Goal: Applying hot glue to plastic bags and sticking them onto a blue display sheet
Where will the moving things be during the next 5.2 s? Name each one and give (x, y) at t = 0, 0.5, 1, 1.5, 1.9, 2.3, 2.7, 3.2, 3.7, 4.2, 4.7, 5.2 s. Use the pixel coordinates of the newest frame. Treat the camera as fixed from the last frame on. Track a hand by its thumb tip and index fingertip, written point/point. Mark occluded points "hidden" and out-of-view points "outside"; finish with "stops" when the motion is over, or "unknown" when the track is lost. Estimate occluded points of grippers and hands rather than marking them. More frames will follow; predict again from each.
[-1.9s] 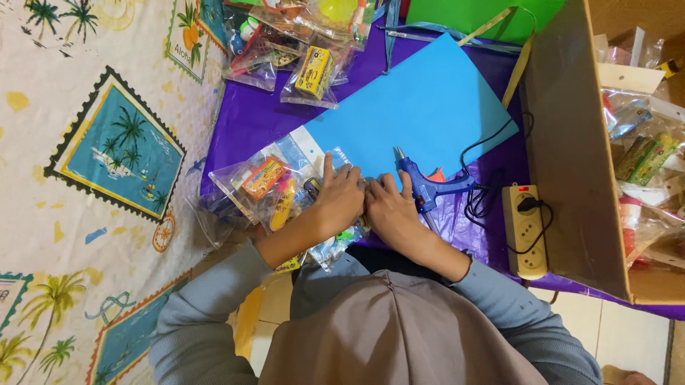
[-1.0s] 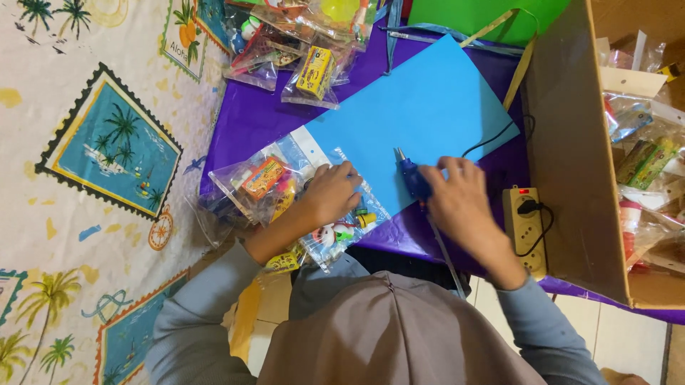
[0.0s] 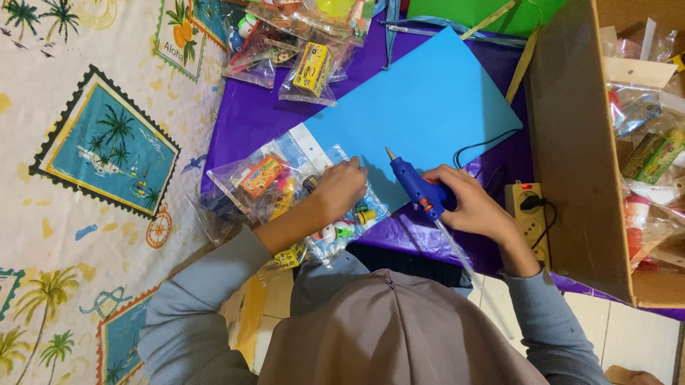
blue hot glue gun: (417, 187) (415, 202) (409, 204) (404, 201) (405, 205) (407, 207) (429, 176) (420, 177) (424, 173) stops
left hand: (362, 188)/(359, 179) (359, 185)/(354, 184) (359, 183)/(356, 183) (361, 184)/(360, 181) (360, 192)/(362, 190) (359, 194)/(362, 189) (358, 198)/(360, 191) (366, 198)/(364, 190) (369, 202)/(363, 188) (368, 198)/(362, 180) (356, 183)/(354, 167) (343, 172)/(345, 157)
right hand: (429, 209)/(420, 182) (421, 219)/(419, 203) (417, 221)/(412, 203) (412, 218)/(411, 200) (414, 212)/(409, 196) (411, 214)/(412, 197) (445, 186)/(439, 167) (455, 201)/(439, 171) (394, 215)/(374, 190) (384, 203)/(377, 195) (384, 205)/(366, 183) (382, 207)/(367, 186)

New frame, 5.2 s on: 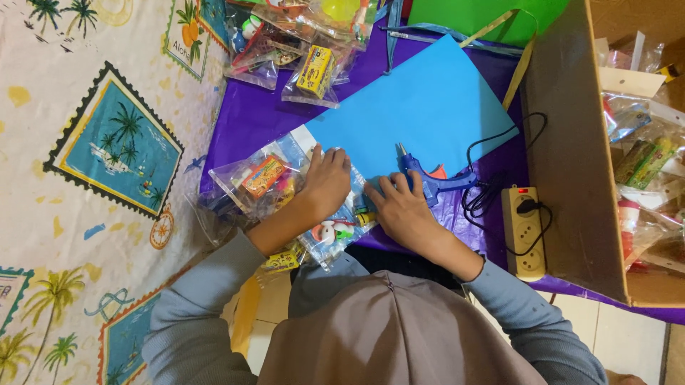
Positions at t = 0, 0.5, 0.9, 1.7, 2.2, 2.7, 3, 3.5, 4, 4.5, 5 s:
bagged orange toy camera: hidden hidden hidden hidden hidden hidden (637, 224) (637, 224) (605, 227) (609, 226) (603, 224)
left hand: (344, 174)/(346, 158) (340, 178)/(348, 158) (340, 175)/(346, 157) (348, 183)/(344, 160) (345, 179)/(347, 160) (406, 191)/(403, 170) (491, 183)/(493, 172) (612, 224)/(667, 186) (617, 201)/(619, 201) (630, 200)/(625, 203) (622, 204)/(618, 201)
right hand: (384, 209)/(369, 188) (375, 199)/(364, 183) (374, 196)/(363, 183) (376, 201)/(362, 183) (379, 210)/(370, 194) (436, 222)/(429, 194) (513, 220)/(519, 189) outside (618, 220)/(623, 210) (574, 235)/(583, 235) (577, 237)/(579, 235)

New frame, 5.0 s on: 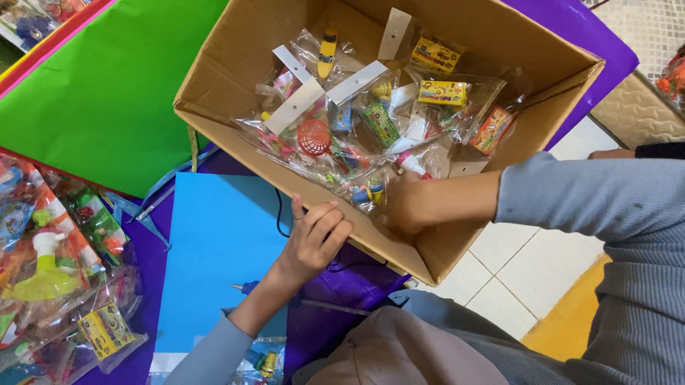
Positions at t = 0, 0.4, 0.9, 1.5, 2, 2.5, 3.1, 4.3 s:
bagged orange toy camera: (394, 189) (387, 198) (378, 209) (354, 171) (321, 237) (272, 305) (229, 366) (220, 360)
left hand: (348, 226)/(348, 222) (351, 225)/(349, 221) (349, 220)/(348, 219) (346, 231)/(329, 199) (321, 251)/(316, 223) (255, 313)/(258, 278) (248, 374)/(223, 351) outside
right hand: (386, 224)/(391, 212) (414, 221)/(384, 207) (414, 221)/(370, 198) (368, 193)/(341, 162) (333, 273)/(292, 220) (298, 299)/(298, 293) (237, 370)/(211, 343) (224, 319)/(226, 322)

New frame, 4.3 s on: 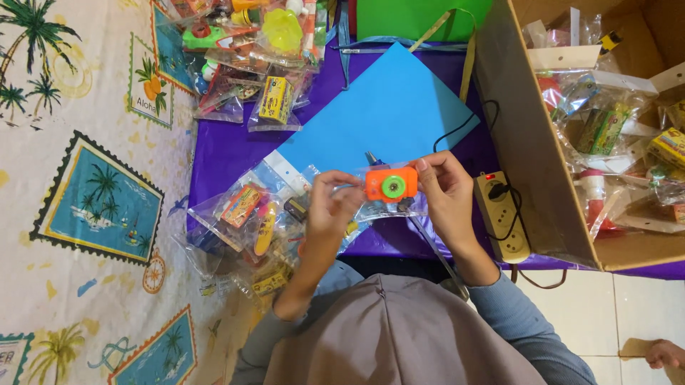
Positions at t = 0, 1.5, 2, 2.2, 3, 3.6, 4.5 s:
bagged orange toy camera: (391, 185) (376, 204) (390, 190) (370, 201) (283, 182) (297, 177) (299, 174)
left hand: (361, 192)/(348, 179) (367, 196)/(362, 189) (373, 196)/(364, 176) (363, 199)/(359, 182) (270, 162)/(267, 165) (309, 167)/(284, 153) (310, 177)/(286, 149)
right hand: (419, 160)/(413, 164) (383, 192)/(385, 178) (399, 185)/(405, 177) (386, 189)/(392, 191) (366, 210)/(352, 204) (423, 196)/(398, 172) (378, 175)/(375, 165)

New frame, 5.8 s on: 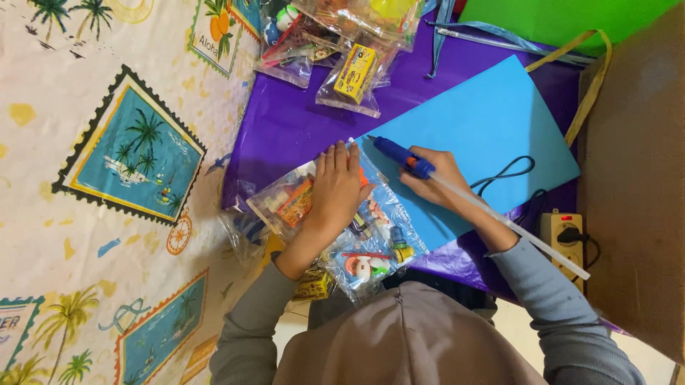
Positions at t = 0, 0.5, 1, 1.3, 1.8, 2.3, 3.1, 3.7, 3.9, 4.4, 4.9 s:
blue hot glue gun: (405, 157) (399, 157) (392, 156) (389, 155) (388, 156) stops
right hand: (400, 172)/(410, 173) (392, 165)/(408, 173) (390, 166)/(406, 171) (388, 165)/(405, 171) (386, 167)/(402, 171) (387, 169)/(403, 171) (388, 169)/(410, 176) stops

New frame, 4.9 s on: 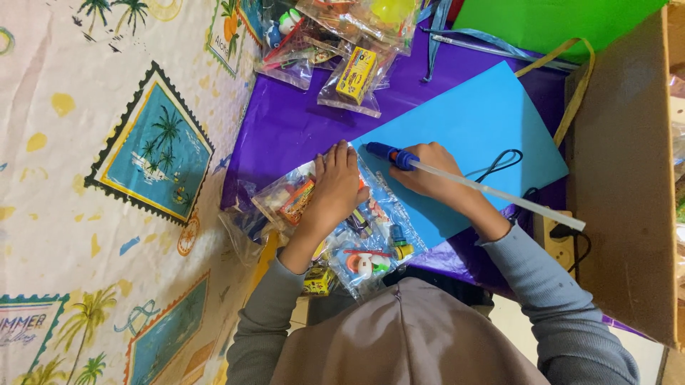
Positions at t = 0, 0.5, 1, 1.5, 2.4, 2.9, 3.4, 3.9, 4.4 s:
blue hot glue gun: (394, 156) (388, 142) (414, 148) (431, 168) (421, 166) stops
bagged orange toy camera: (361, 184) (360, 185) (358, 178) (362, 177) (357, 179) (359, 181) (349, 175) (338, 168) (329, 161)
right hand: (392, 165)/(413, 177) (387, 157)/(407, 163) (412, 167)/(430, 175) (423, 179)/(432, 189) (407, 178)/(418, 187) (403, 177)/(413, 184) (404, 176)/(415, 193) (403, 176)/(416, 195) (401, 175)/(410, 185)

